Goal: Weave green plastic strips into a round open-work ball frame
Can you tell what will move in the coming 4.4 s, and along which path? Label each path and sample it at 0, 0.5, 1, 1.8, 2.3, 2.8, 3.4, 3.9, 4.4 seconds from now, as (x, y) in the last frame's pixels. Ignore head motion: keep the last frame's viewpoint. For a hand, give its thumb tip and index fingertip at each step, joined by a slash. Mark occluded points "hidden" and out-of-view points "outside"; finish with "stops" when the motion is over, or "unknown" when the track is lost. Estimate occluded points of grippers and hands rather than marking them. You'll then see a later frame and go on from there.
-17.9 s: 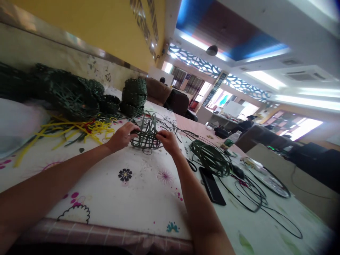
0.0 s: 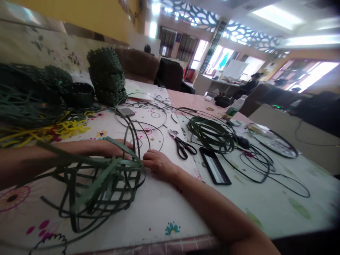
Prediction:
green woven strip ball frame: (98, 183) (99, 182) (97, 189) (97, 193) (92, 191) (94, 193) (94, 193) (94, 189) (106, 161)
right hand: (145, 167)/(141, 168) (146, 166)/(140, 166) (144, 168)/(140, 168) (144, 168)/(141, 168) (143, 166)/(140, 167) (142, 166)/(140, 168) (142, 166)/(140, 168) (143, 165)/(140, 169) (149, 155)/(143, 159)

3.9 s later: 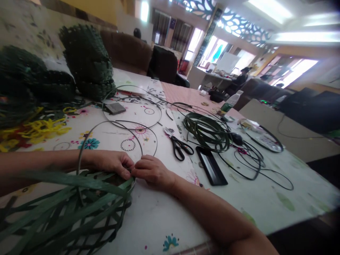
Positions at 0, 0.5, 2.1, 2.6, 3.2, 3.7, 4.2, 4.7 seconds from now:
green woven strip ball frame: (74, 211) (90, 171) (118, 134) (123, 136) (122, 133) (127, 129) (124, 128) (120, 122)
right hand: (136, 173)/(133, 177) (143, 160)/(136, 165) (134, 167)/(133, 171) (131, 170)/(131, 173) (136, 163)/(136, 167) (142, 154)/(141, 159) (140, 152)/(138, 151) (134, 144)/(133, 147)

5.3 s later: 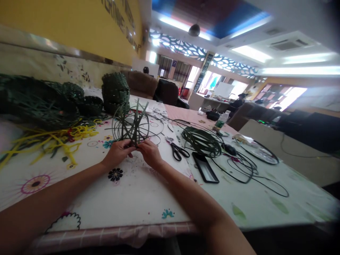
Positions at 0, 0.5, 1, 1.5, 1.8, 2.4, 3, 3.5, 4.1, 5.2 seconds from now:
left hand: (137, 148)/(135, 149) (138, 145)/(134, 147) (137, 146)/(136, 148) (137, 145)/(134, 148) (138, 149)/(137, 147) (136, 147)/(132, 148) (130, 142)/(128, 144) (130, 143)/(128, 144) (134, 147)/(132, 148) (134, 143)/(132, 143)
right hand: (136, 148)/(135, 149) (136, 148)/(136, 149) (136, 148)/(136, 150) (138, 147)/(137, 151) (139, 148)/(138, 151) (142, 143)/(142, 144) (135, 151)/(139, 154) (138, 145)/(136, 142) (133, 149)/(133, 150) (139, 147)/(138, 147)

